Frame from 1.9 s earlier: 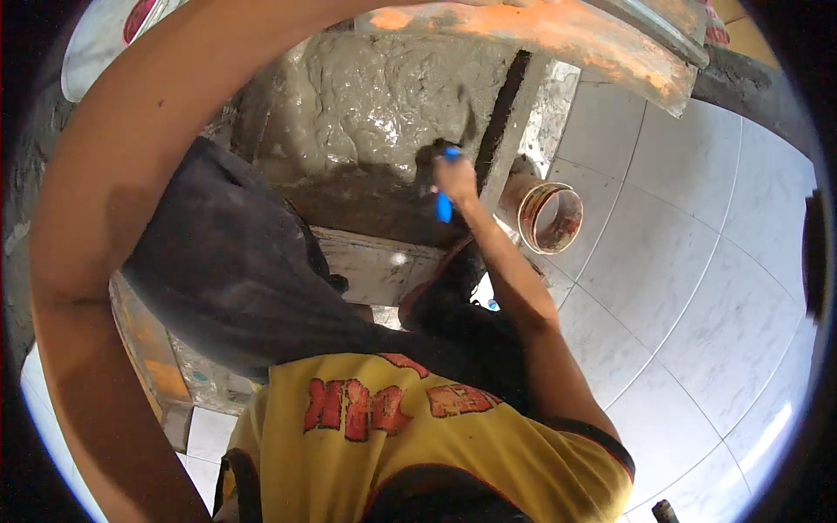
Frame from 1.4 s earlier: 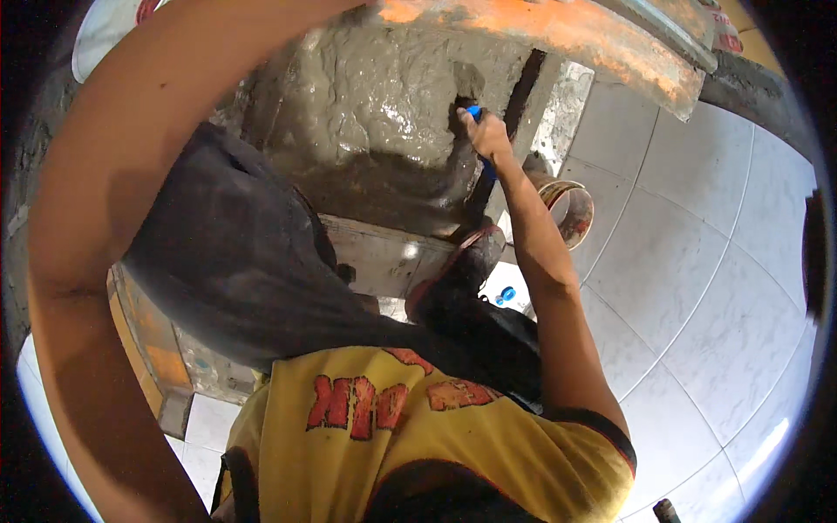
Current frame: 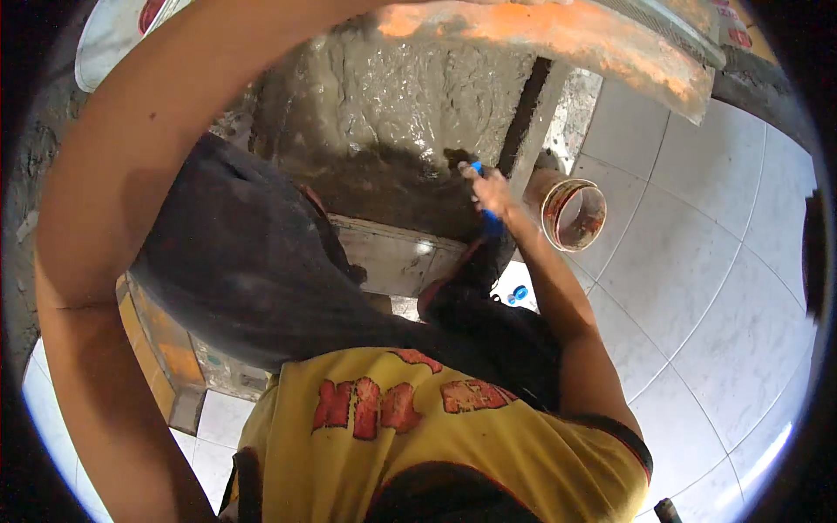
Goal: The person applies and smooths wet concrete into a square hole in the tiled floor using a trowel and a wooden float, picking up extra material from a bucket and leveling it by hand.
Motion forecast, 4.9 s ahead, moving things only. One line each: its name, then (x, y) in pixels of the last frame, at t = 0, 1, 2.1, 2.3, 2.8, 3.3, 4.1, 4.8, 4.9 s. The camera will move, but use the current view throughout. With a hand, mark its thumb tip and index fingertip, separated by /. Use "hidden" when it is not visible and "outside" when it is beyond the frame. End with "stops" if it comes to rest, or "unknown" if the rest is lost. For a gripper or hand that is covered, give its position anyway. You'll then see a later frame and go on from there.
blue-handled pointed trowel: (469, 165) (455, 154) (499, 149) (467, 148) (483, 149) (496, 148) (519, 84) (465, 50) (462, 72)
orange rectangular float with blue handle: (595, 13) (586, 6) outside (576, 3) outside outside outside outside outside
left hand: outside outside outside (551, 5)/outside outside outside outside outside outside
right hand: (464, 165)/(467, 181) (451, 162)/(466, 164) (517, 171)/(501, 157) (469, 162)/(473, 159) (495, 173)/(492, 160) (510, 171)/(522, 161) (522, 104)/(533, 105) (477, 59)/(478, 60) (485, 83)/(484, 83)

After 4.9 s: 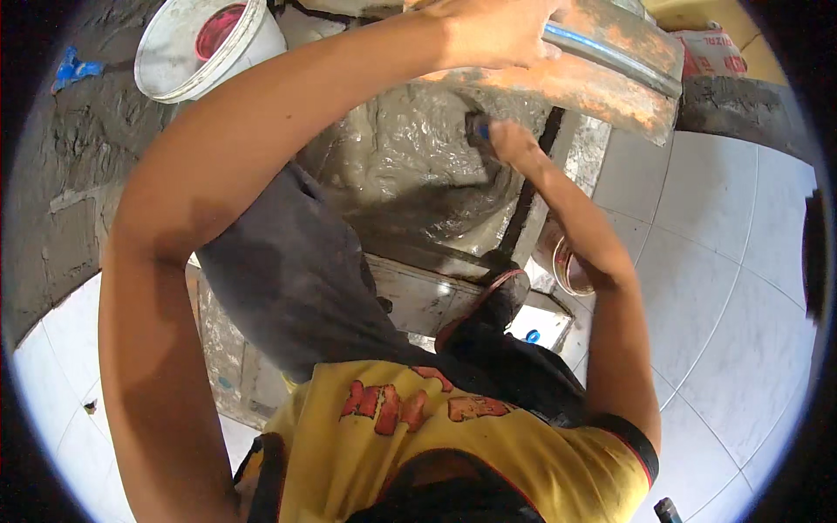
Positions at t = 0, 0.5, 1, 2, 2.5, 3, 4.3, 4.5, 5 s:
blue-handled pointed trowel: (477, 126) (502, 138) (519, 106) (532, 126) (485, 136) (544, 145) (518, 143) (454, 127) (505, 150)
orange rectangular float with blue handle: (549, 39) (543, 24) (572, 35) (539, 18) (530, 22) (572, 29) (550, 29) (540, 23) (538, 25)
left hand: (559, 59)/(559, 29) (542, 39)/(550, 18) (580, 41)/(588, 20) (528, 23)/outside (533, 29)/(519, 2) (555, 41)/(542, 10) (566, 37)/(573, 5) (559, 39)/outside (556, 41)/(555, 9)
right hand: (498, 135)/(497, 135) (515, 155)/(515, 148) (532, 118)/(536, 116) (544, 139)/(546, 131) (502, 157)/(509, 150) (519, 156)/(528, 160) (502, 146)/(520, 155) (447, 135)/(475, 156) (502, 167)/(518, 162)

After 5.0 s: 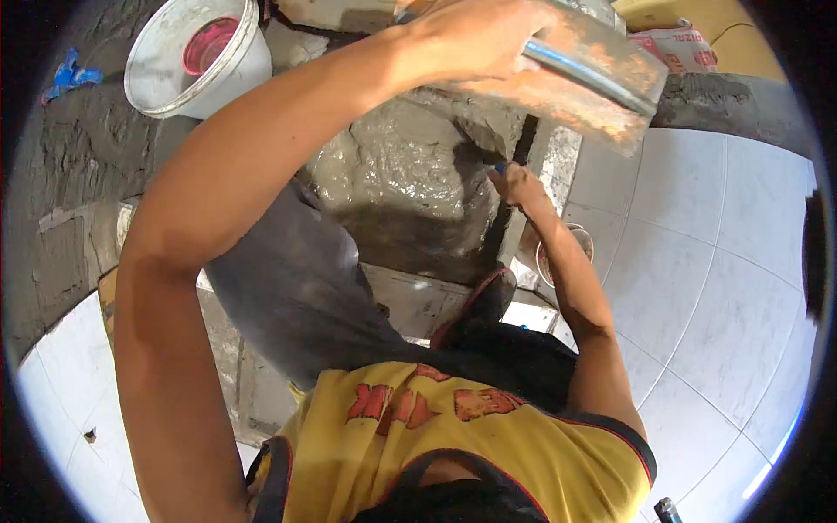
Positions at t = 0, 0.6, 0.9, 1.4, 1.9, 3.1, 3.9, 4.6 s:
blue-handled pointed trowel: (493, 160) (482, 156) (388, 160) (504, 168) (450, 143) (516, 142) (461, 168) (513, 211)
orange rectangular float with blue handle: (532, 54) (548, 61) (550, 71) (551, 65) (545, 72) (546, 68) (546, 73) (588, 106)
left hand: (548, 68)/(547, 38) (561, 65)/(576, 41) (566, 75)/(566, 52) (534, 69)/(535, 53) (550, 71)/(564, 55) (552, 85)/(546, 52) (543, 80)/(530, 52) (600, 127)/(606, 94)
right hand: (490, 175)/(505, 170) (473, 163)/(492, 167) (399, 165)/(414, 166) (506, 181)/(518, 181) (445, 151)/(455, 168) (502, 157)/(512, 161) (467, 194)/(477, 192) (494, 221)/(503, 229)

